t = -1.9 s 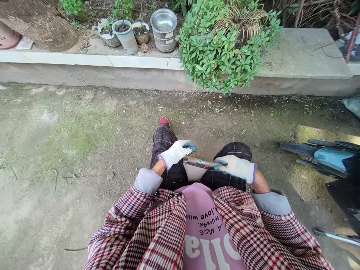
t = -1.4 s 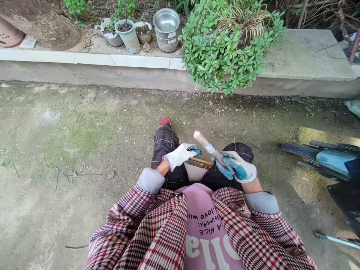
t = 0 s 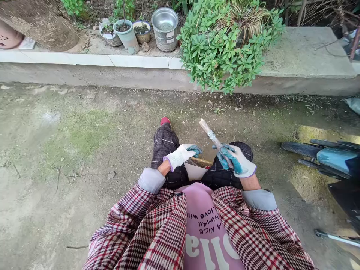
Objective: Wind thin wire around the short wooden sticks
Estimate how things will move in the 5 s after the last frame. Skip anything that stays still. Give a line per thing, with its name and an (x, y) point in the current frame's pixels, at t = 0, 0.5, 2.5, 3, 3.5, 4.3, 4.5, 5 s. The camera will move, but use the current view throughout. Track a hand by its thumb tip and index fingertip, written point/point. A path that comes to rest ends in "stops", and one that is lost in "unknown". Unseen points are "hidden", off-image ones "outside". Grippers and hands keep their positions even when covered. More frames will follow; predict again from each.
wire-wrapped wooden stick: (216, 143) (209, 152) (205, 161) (211, 142) (207, 150) (208, 152) (212, 146) (214, 145)
thin metal wire: (206, 146) (202, 150) (198, 157) (203, 145) (201, 148) (202, 149) (204, 146) (201, 156)
right hand: (220, 149)/(216, 151) (214, 156)/(217, 159) (215, 167)/(215, 170) (216, 151)/(213, 154) (214, 158)/(214, 160) (214, 159)/(216, 161) (215, 152)/(214, 157) unknown

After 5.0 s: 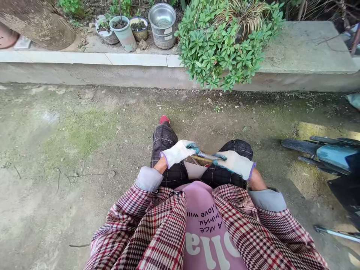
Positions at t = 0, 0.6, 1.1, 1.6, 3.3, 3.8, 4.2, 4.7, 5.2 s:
wire-wrapped wooden stick: (214, 143) (218, 142) (210, 149) (204, 166) (212, 158) (214, 144) (204, 166) (235, 132) hidden
thin metal wire: (201, 154) (208, 144) (204, 147) (200, 159) (206, 155) (206, 145) (200, 157) (217, 141) (200, 156)
left hand: (197, 152)/(197, 153) (199, 152)/(202, 152) (198, 152)/(200, 153) (198, 153)/(198, 153) (196, 150)/(196, 149) (199, 153)/(203, 152) (196, 151)/(197, 151) (199, 151)/(202, 151) (195, 145)/(196, 146)

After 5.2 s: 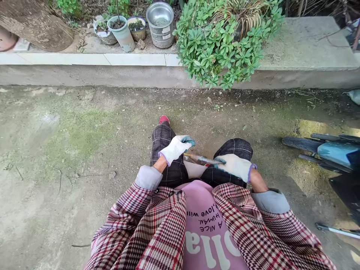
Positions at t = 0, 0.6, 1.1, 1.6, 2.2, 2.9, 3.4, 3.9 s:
wire-wrapped wooden stick: hidden hidden (228, 132) (209, 165) (206, 162) (219, 155) (217, 141) (207, 158)
thin metal wire: (199, 155) (200, 158) (214, 142) (199, 155) (201, 158) (209, 151) (207, 145) (201, 156)
left hand: (194, 145)/(195, 145) (196, 152)/(198, 152) (200, 154)/(204, 154) (193, 145)/(194, 145) (199, 155)/(199, 155) (198, 150)/(199, 150) (200, 152)/(202, 153) (197, 153)/(198, 154)

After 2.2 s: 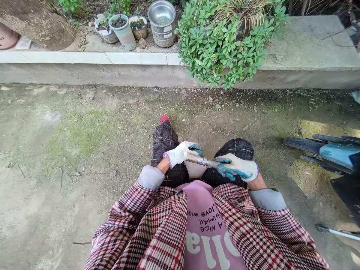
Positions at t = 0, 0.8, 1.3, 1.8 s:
wire-wrapped wooden stick: (207, 162) (220, 156) (217, 141) (208, 158)
thin metal wire: (202, 158) (210, 151) (208, 145) (202, 156)
right hand: (217, 169)/(220, 172) (226, 164)/(221, 167) (220, 150)/(219, 153) (216, 164)/(217, 165)

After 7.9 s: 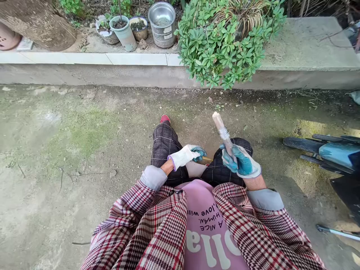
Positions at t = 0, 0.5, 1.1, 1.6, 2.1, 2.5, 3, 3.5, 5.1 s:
wire-wrapped wooden stick: (226, 138) (217, 152) (207, 167) (221, 140) (210, 151) (211, 151) (220, 143) (210, 158) hidden
thin metal wire: (214, 146) (203, 152) (203, 161) (211, 143) (205, 149) (206, 149) (211, 144) (204, 155) (202, 151)
left hand: (204, 155)/(204, 155) (197, 147)/(200, 148) (201, 154)/(200, 155) (201, 153)/(205, 153) (199, 153)/(201, 154) (201, 152)/(201, 152) (203, 152)/(205, 152) (198, 153)/(203, 152) (196, 150)/(199, 149)

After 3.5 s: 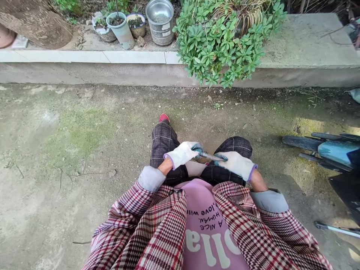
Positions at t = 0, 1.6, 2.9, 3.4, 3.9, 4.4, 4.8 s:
wire-wrapped wooden stick: (210, 157) hidden hidden (214, 144) (207, 160) (207, 147) (206, 147)
thin metal wire: (204, 154) (201, 150) (200, 159) (206, 144) (201, 157) (205, 147) (205, 148)
left hand: (198, 152)/(202, 152) (196, 150)/(198, 149) (197, 154)/(197, 156) (198, 150)/(200, 151) (196, 154)/(196, 156) (198, 153)/(205, 150) (198, 153)/(203, 152)

